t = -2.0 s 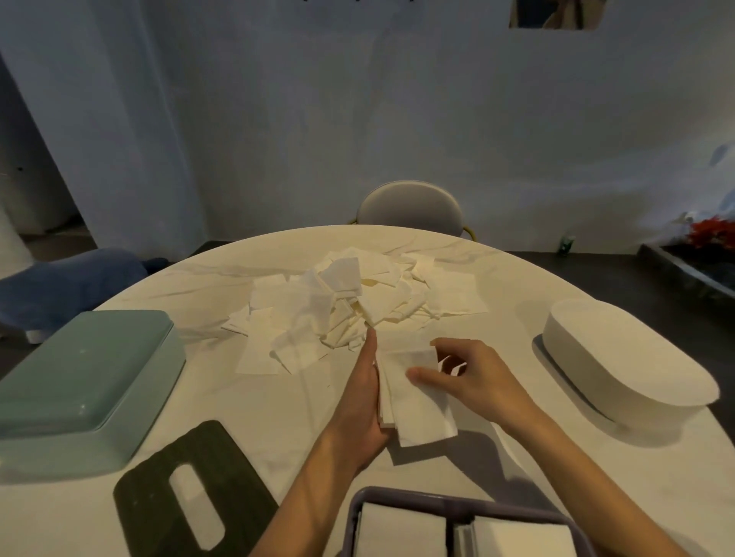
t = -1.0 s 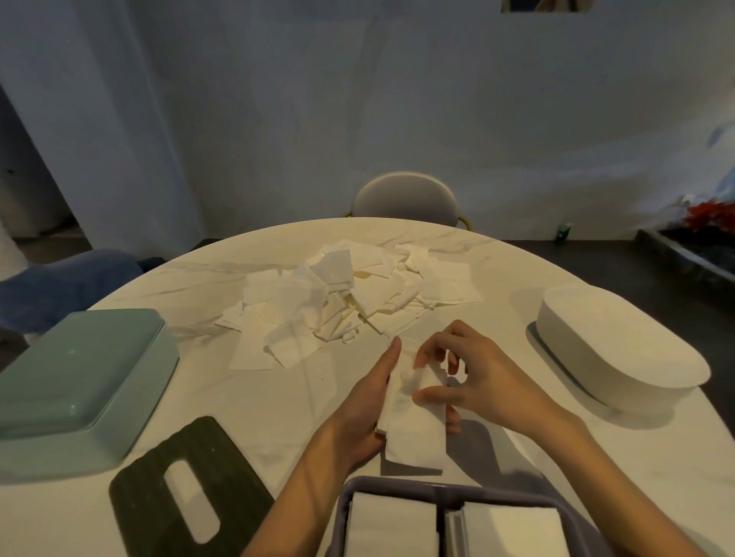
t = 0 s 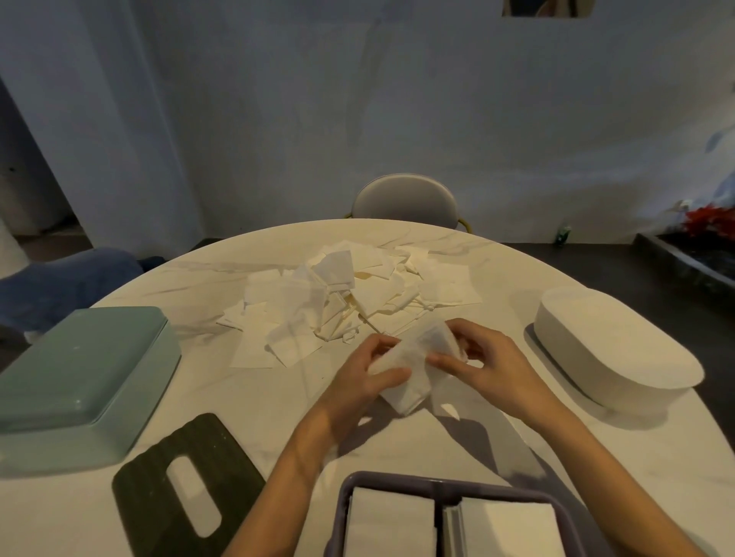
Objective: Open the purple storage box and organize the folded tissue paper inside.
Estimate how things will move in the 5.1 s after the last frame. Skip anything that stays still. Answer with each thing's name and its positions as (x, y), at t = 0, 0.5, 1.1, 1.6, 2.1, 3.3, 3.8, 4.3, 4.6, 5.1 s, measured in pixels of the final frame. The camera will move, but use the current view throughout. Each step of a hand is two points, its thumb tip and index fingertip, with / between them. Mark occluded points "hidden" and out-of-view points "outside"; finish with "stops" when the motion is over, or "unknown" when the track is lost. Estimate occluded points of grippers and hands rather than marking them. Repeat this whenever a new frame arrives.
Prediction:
stack of folded white tissues: (415, 368) (408, 363) (400, 372) (396, 368) (414, 361) (501, 526) (516, 520) stops
left hand: (416, 371)/(408, 351) (390, 327)/(394, 334) (369, 336)/(380, 343) (388, 378)/(379, 352) (400, 363)/(392, 343) outside/(469, 534) (480, 518)/(428, 472) (298, 325)/(290, 327) (273, 319)/(273, 324) (264, 313)/(269, 320)
right hand: (428, 356)/(428, 330) (412, 380)/(423, 321) (411, 372)/(402, 336) (417, 381)/(414, 339) (452, 374)/(444, 347) (502, 497)/(509, 462) (464, 426)/(470, 399) (341, 308)/(314, 280) (328, 310)/(298, 293) (339, 280)/(330, 277)

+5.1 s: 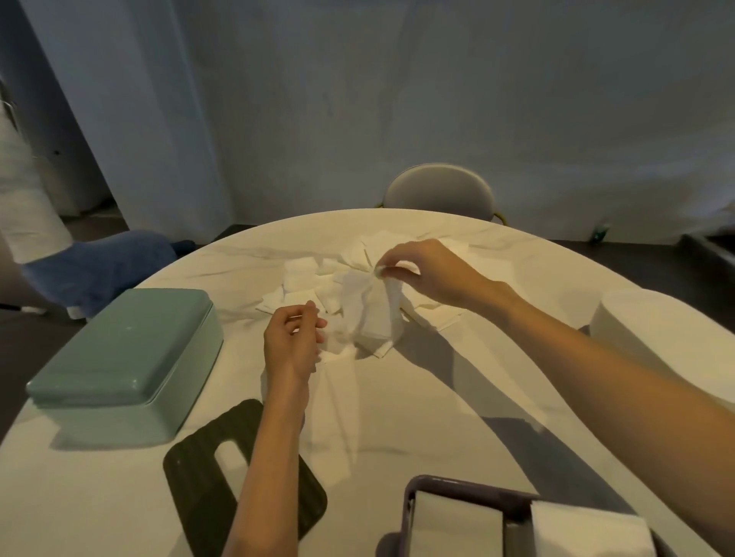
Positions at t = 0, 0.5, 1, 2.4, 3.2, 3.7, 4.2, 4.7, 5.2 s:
stack of folded white tissues: (376, 308) (374, 317) (402, 317) (418, 362) (417, 355) (412, 388) (430, 354) (422, 360) (423, 356)
left hand: (308, 301)/(312, 309) (312, 303)/(318, 310) (340, 293)/(346, 302) (396, 318)/(422, 316) (374, 314)/(413, 320) (391, 302)/(433, 322) (432, 337)/(415, 330) (399, 318)/(407, 323) (398, 312)/(404, 325)
right hand: (385, 272)/(375, 268) (393, 326)/(376, 318) (431, 289)/(417, 265) (412, 341)/(432, 311) (440, 325)/(431, 318) (413, 362)/(410, 325) (450, 364)/(455, 336) (429, 372)/(435, 311) (439, 355)/(434, 325)

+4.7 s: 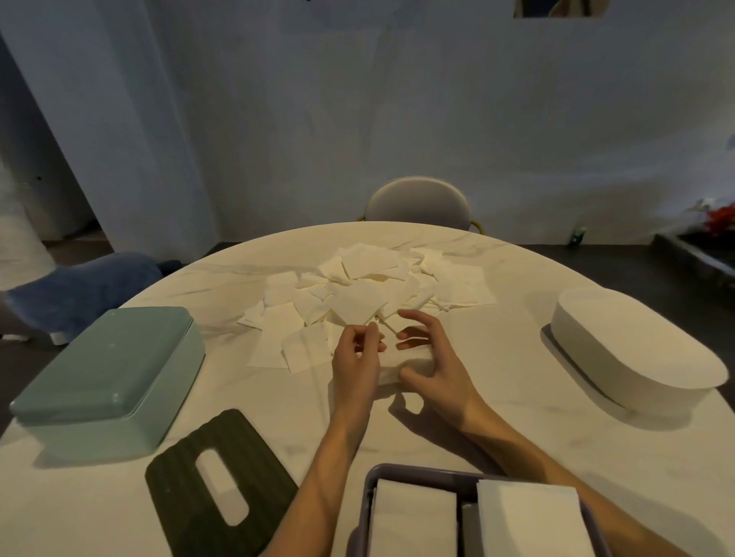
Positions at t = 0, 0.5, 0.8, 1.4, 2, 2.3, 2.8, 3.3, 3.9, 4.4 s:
stack of folded white tissues: (396, 363) (397, 359) (401, 362) (427, 385) (417, 492) (418, 501) (422, 519) stops
stack of folded white tissues: hidden hidden hidden hidden hidden hidden hidden (349, 350) (368, 322) (385, 338)
folded white tissue: hidden hidden hidden hidden hidden hidden hidden hidden (317, 344) (335, 326)
left hand: (370, 324)/(378, 329) (368, 318)/(375, 330) (399, 328)/(391, 341) (428, 414)/(395, 378) outside/(381, 520) outside/(369, 520) (338, 389)/(317, 384) (320, 358)/(312, 322) (306, 346)/(303, 332) (309, 310)/(314, 312)
right hand: (397, 372)/(402, 315) (408, 357)/(402, 329) (410, 364)/(403, 333) (440, 362)/(432, 355) (421, 485)/(439, 450) (407, 495)/(428, 447) (384, 397)/(393, 376) (357, 361)/(336, 346) (377, 300)/(374, 286) (390, 304)/(380, 297)

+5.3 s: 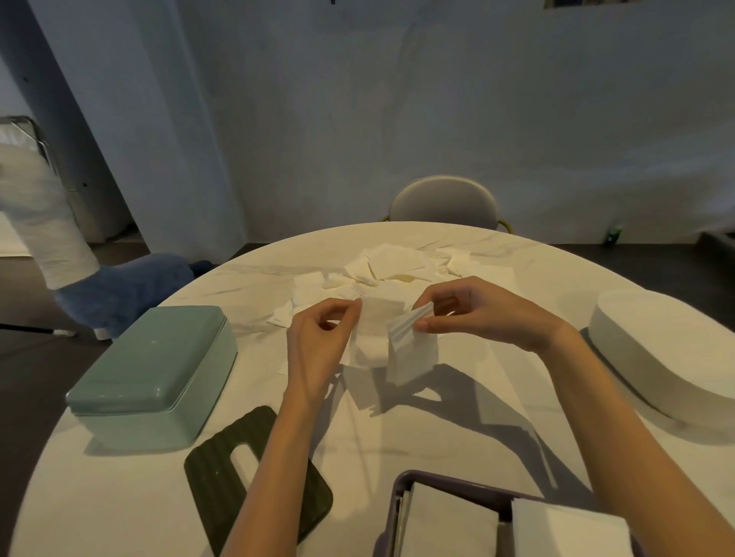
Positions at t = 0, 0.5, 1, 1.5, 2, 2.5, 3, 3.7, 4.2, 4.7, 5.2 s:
stack of folded white tissues: (411, 345) (395, 338) (398, 340) (397, 352) (350, 348) (332, 349) (332, 350) (332, 348) (379, 354) (394, 374) (394, 369)
small bunch of folded white tissues: hidden hidden hidden hidden (382, 304) (374, 311) (370, 297) (382, 260) (378, 342) hidden hidden
single white tissue sheet: hidden hidden hidden hidden hidden hidden hidden hidden hidden (407, 323) (415, 274)
left hand: (358, 302)/(359, 299) (374, 302)/(376, 295) (366, 284)/(415, 293) (371, 293)/(419, 309) (339, 313)/(359, 318) (322, 314)/(339, 315) (324, 314)/(341, 313) (324, 316)/(342, 318) (353, 302)/(403, 323) (410, 342)/(421, 349) (397, 335)/(419, 340)
right hand: (420, 322)/(412, 315) (404, 303)/(398, 299) (391, 300)/(397, 294) (394, 311)/(400, 305) (396, 317)/(397, 286) (386, 310)/(368, 299) (372, 295)/(367, 283) (390, 238)/(390, 239) (380, 307)/(384, 306) (392, 306)/(391, 305) (424, 249)/(414, 250)

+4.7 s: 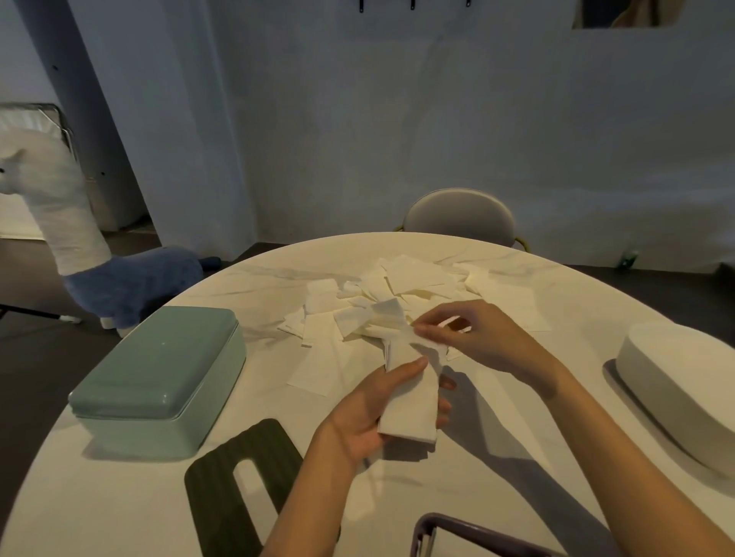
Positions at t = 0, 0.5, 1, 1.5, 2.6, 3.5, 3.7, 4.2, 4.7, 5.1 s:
stack of folded white tissues: (411, 396) (411, 391) (403, 383) (392, 380) (409, 381) (430, 398) (449, 380) (454, 395) (454, 390) (452, 403)
single white tissue sheet: (427, 342) (441, 292) (432, 315) (432, 315) hidden hidden hidden hidden hidden hidden
folded white tissue: hidden (456, 346) (456, 346) (446, 342) (412, 363) hidden hidden hidden hidden hidden
left hand: (432, 364)/(440, 372) (417, 355)/(439, 361) (402, 330)/(428, 351) (387, 329)/(415, 346) (387, 331)/(427, 349) (461, 379)/(454, 370) (448, 388)/(441, 371) (442, 361)/(454, 363) (461, 399)/(453, 371) (446, 412)/(437, 388)
right hand: (414, 324)/(413, 323) (456, 268)/(443, 268) (443, 338)/(437, 332) (452, 341)/(448, 335) (416, 328)/(418, 320) (438, 374)/(434, 354) (476, 380)/(475, 363) (461, 410)/(466, 353) (487, 407)/(483, 369) (499, 420)/(492, 398)

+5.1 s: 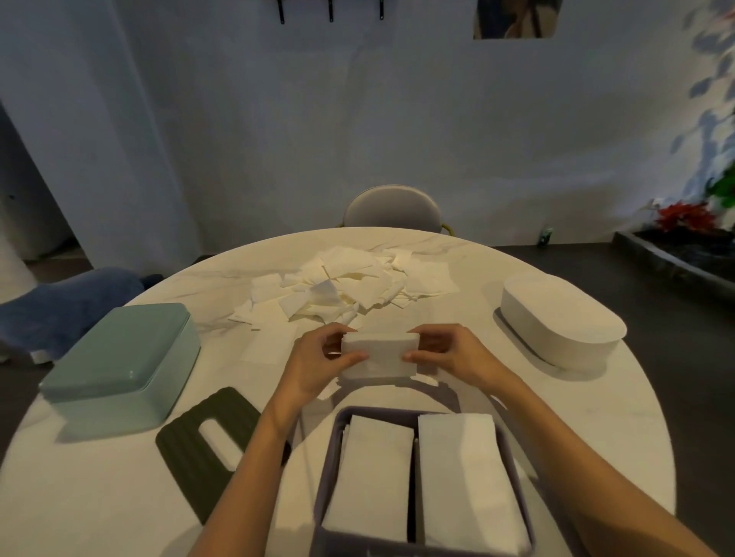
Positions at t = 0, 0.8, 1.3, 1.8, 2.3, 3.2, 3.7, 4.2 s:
stack of folded white tissues: (380, 355) (385, 445) (376, 452) (387, 460) stops
loose bunch of folded white tissues: hidden hidden hidden hidden (336, 318) (361, 337) (372, 347) (367, 343)
left hand: (367, 354)/(360, 339) (375, 463)/(346, 428) (374, 484)/(340, 435) (331, 392)/(304, 384) (307, 317)/(305, 320) (312, 293)/(358, 316) (347, 310)/(373, 321) (368, 337)/(360, 317)
right hand: (407, 353)/(402, 339) (380, 391)/(381, 387) (366, 418)/(380, 395) (351, 364)/(368, 353) (338, 326)/(320, 305) (361, 300)/(348, 298) (356, 334)/(355, 301) (366, 296)/(365, 296)

